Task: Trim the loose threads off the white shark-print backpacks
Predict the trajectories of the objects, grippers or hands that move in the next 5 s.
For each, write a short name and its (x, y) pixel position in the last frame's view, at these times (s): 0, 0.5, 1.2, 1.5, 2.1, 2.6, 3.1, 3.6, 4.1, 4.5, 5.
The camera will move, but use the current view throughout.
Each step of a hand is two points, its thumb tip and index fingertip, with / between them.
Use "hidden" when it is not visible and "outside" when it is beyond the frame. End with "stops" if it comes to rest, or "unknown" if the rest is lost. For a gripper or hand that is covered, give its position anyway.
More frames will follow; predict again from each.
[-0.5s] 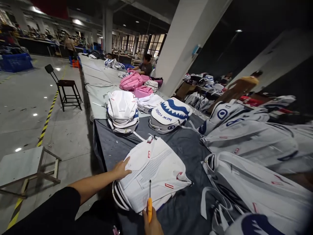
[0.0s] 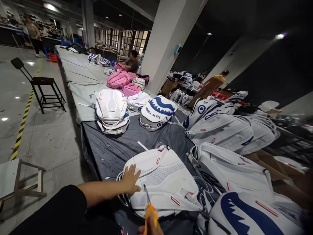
orange-handled thread trimming tool: (157, 205) (171, 208) (167, 180) (170, 181) (219, 221) outside outside outside (150, 233) outside outside
white shark-print backpack: (160, 181) (158, 178) (155, 174) (156, 174) (157, 172) (158, 175) (157, 179) (161, 176) (161, 174) stops

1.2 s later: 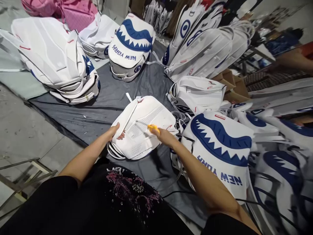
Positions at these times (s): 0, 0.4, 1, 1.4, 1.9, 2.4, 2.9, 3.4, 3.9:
orange-handled thread trimming tool: (153, 129) (155, 129) (193, 142) (184, 155) (180, 155) (155, 172) (146, 166) (145, 168) (141, 178)
left hand: (119, 122)/(125, 131) (122, 126)/(123, 132) (141, 157)/(144, 146) (132, 140)/(135, 143) (146, 155)/(143, 143) (124, 126)/(128, 130) (126, 126)/(132, 129) stops
right hand: (155, 127)/(158, 131) (157, 128)/(158, 131) (188, 145)/(191, 152) (186, 154)/(187, 161) (182, 156)/(185, 158) (154, 176)/(156, 177) (145, 168)/(146, 172) (145, 168)/(143, 168) (140, 183)/(136, 184)

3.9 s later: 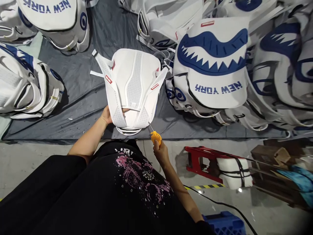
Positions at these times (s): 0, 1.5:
orange-handled thread trimming tool: (156, 137) (149, 150)
left hand: (114, 101)/(124, 103) (117, 125)/(117, 127)
right hand: (157, 141)/(155, 144) (148, 154)/(151, 156)

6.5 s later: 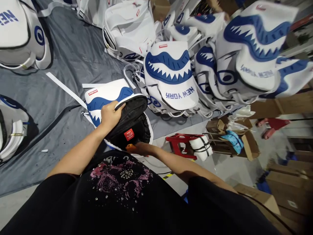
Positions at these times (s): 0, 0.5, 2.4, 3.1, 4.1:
orange-handled thread trimming tool: (131, 148) hidden hidden (150, 113) (159, 117)
white shark-print backpack: (118, 114) (123, 116) (130, 115) (128, 120) (131, 123)
left hand: (123, 103)/(118, 111) (129, 107)/(121, 115) (149, 144)/(151, 142) (141, 144)/(137, 142) (127, 118)/(120, 109)

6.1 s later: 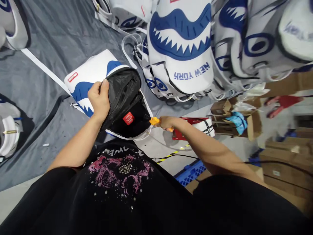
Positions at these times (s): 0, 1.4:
orange-handled thread trimming tool: (155, 121) (135, 94)
white shark-print backpack: (109, 97) (139, 99)
left hand: (107, 76)/(104, 91) (132, 78)/(117, 87)
right hand: (153, 120)/(158, 121) (130, 94)/(128, 99)

